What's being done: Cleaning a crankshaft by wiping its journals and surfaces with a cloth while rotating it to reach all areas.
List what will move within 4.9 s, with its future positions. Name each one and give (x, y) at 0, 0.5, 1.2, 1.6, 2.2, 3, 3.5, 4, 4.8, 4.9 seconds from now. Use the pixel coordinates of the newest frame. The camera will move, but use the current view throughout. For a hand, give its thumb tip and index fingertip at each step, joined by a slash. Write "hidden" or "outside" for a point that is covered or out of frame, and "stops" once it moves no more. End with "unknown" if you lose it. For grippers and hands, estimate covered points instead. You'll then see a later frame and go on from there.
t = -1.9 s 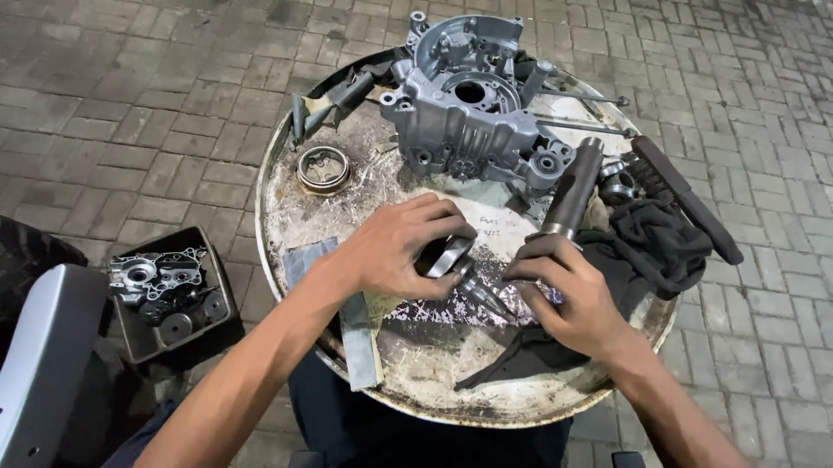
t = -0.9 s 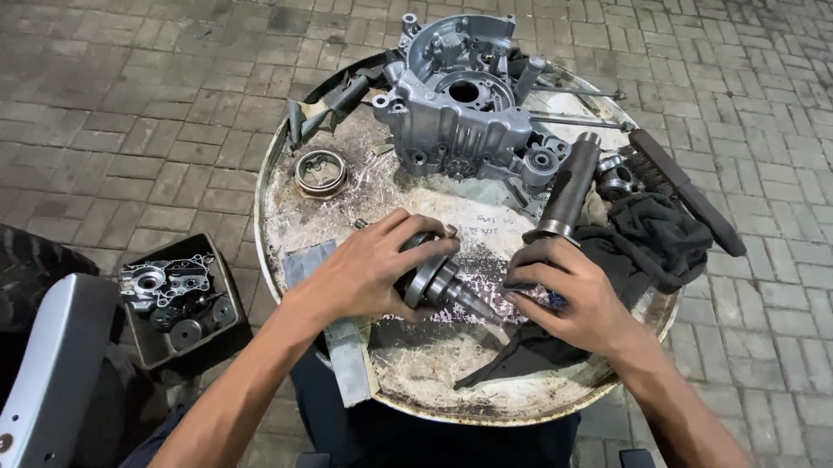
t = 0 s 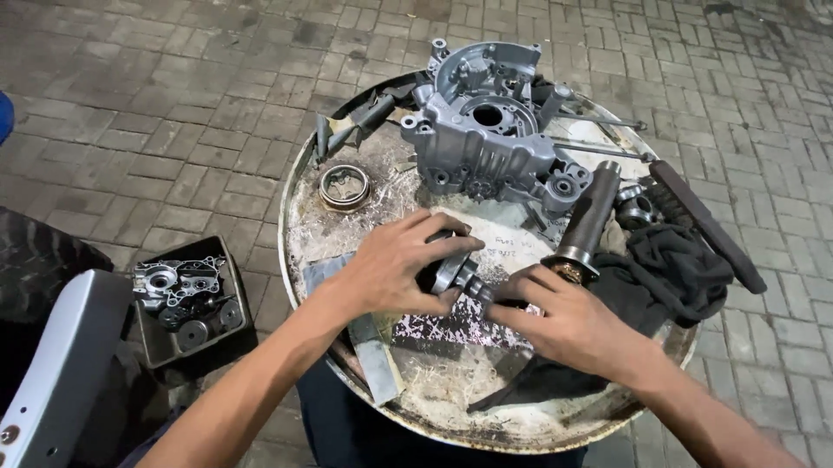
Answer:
right hand: (512, 315)/(489, 313) (514, 315)/(477, 316) (522, 297)/(486, 292) (517, 304)/(479, 303) (520, 299)/(490, 298) (514, 308)/(476, 310) (521, 300)/(481, 304) (521, 293)/(484, 293) (512, 311)/(481, 319) (515, 293)/(491, 290)

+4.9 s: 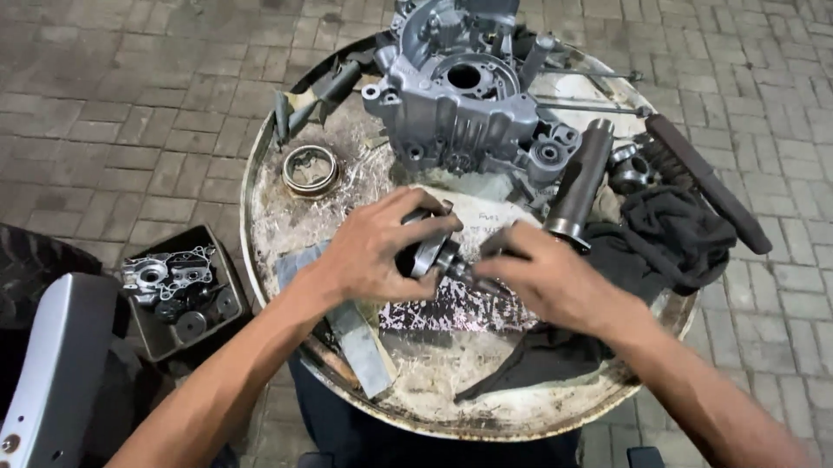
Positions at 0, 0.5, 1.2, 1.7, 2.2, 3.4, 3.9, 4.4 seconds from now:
small dark gray sandpaper piece: (488, 270) (484, 269) (486, 279) (491, 274) (488, 273) (509, 268) (494, 276) (501, 269)
right hand: (501, 273)/(474, 273) (508, 271)/(472, 277) (503, 286)/(463, 292) (512, 283)/(470, 284) (512, 283)/(473, 286) (517, 266)/(506, 256) (508, 283)/(482, 284) (510, 271)/(496, 265)

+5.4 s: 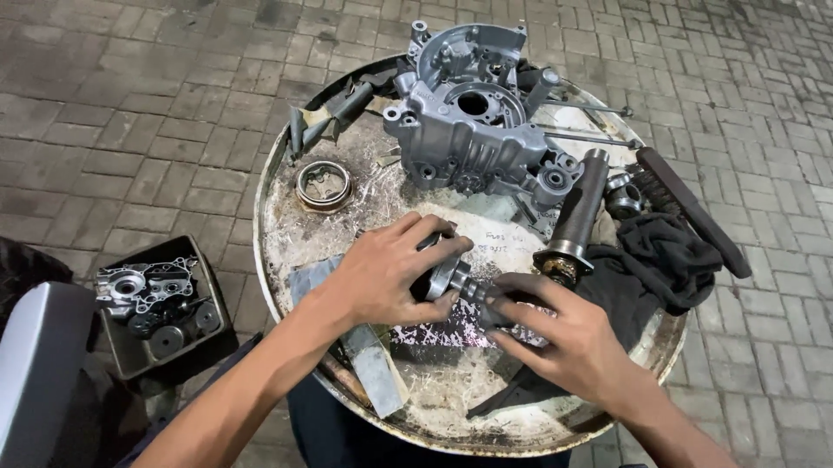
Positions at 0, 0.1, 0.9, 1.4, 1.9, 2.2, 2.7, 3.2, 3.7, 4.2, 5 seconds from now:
small dark gray sandpaper piece: (496, 312) (496, 311) (501, 293) (505, 291) (500, 295) (504, 293) (503, 302) (492, 308) (491, 298) (488, 308) (498, 283)
right hand: (494, 335)/(496, 309) (490, 336)/(496, 307) (495, 313)/(497, 297) (502, 310)/(496, 298) (495, 312)/(492, 301) (495, 302)/(493, 300) (506, 305)/(497, 302) (509, 313)/(484, 313) (504, 311)/(497, 306) (493, 331)/(490, 311) (501, 295)/(505, 296)

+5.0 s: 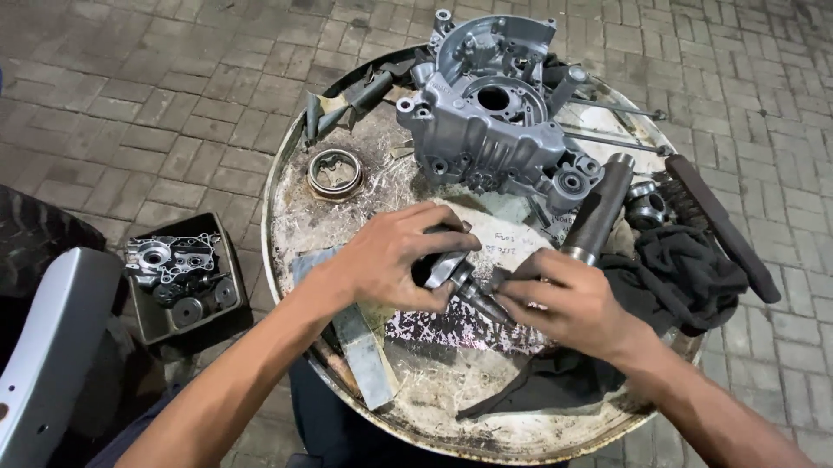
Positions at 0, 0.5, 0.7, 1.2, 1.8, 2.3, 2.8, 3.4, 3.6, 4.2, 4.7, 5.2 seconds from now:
steel crankshaft: (449, 269) (448, 270) (444, 272) (465, 279) (444, 280) (446, 273) (450, 271) (446, 278) stops
small dark gray sandpaper piece: (502, 285) (494, 296) (490, 293) (516, 313) (497, 313) (504, 317) (487, 311) (502, 319) (492, 309) (495, 313) (508, 321) (532, 285)
left hand: (453, 293)/(472, 248) (455, 294)/(475, 250) (451, 298)/(470, 250) (468, 304)/(502, 262) (448, 300)/(471, 255) (454, 294)/(469, 252) (458, 295)/(473, 253) (452, 301)/(471, 257) stops
right hand: (505, 297)/(509, 298) (505, 301)/(496, 279) (492, 294)/(487, 274) (520, 312)/(523, 283) (479, 311)/(475, 283) (490, 291)/(477, 282) (479, 298)/(474, 297) (482, 299)/(472, 295) (475, 299)/(467, 291) (479, 299)/(464, 286) (486, 294)/(469, 279) (521, 285)/(510, 277)

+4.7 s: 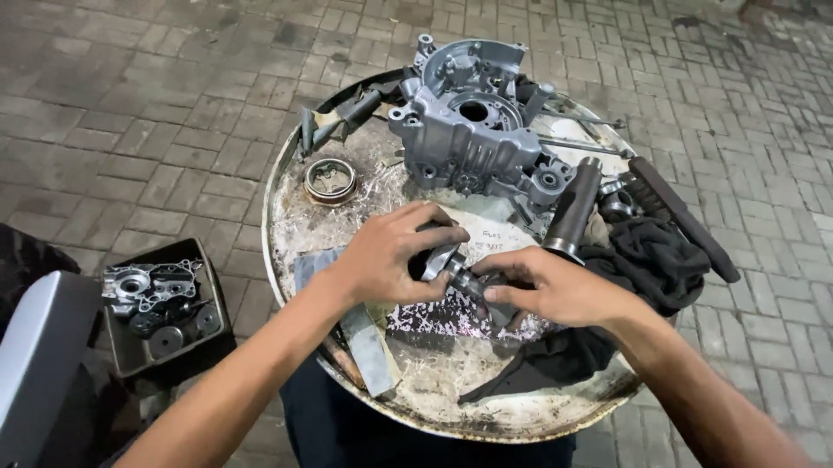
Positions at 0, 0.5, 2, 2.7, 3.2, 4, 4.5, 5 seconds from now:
small dark gray sandpaper piece: (500, 304) (519, 268) (498, 266) (492, 272) (492, 286) (495, 273) (513, 273) (504, 270)
left hand: (448, 278)/(464, 242) (447, 279)/(465, 241) (464, 294)/(440, 227) (459, 293)/(450, 232) (457, 301)/(446, 237) (452, 295)/(446, 235) (454, 300)/(445, 238) (459, 295)/(445, 233)
right hand: (478, 280)/(461, 269) (510, 267)/(499, 262) (491, 265)/(493, 258) (485, 267)/(476, 259) (481, 285)/(475, 273) (486, 269)/(473, 268) (504, 281)/(508, 259) (504, 271)/(496, 259)

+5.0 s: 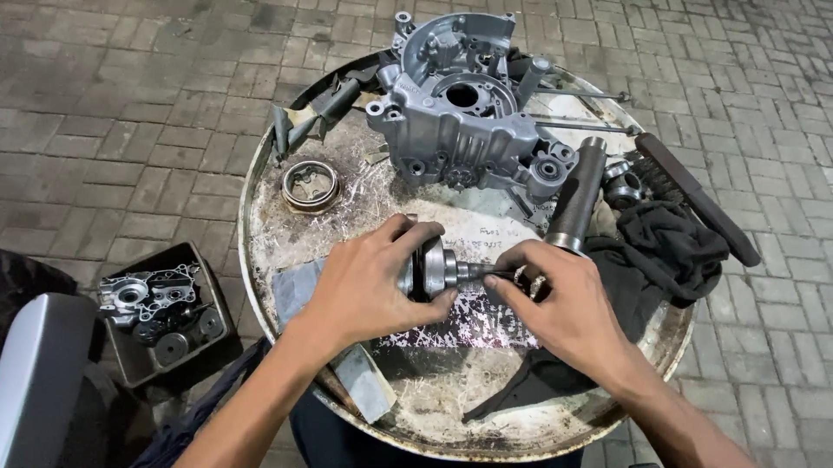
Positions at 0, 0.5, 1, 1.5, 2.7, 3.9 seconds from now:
small dark gray sandpaper piece: (505, 276) (501, 275) (499, 273) (496, 267) (497, 275) (499, 293)
right hand: (505, 277)/(496, 264) (494, 272)/(486, 260) (495, 273)/(484, 261) (490, 266)/(486, 259) (488, 265)/(486, 257) (503, 300)/(499, 290)

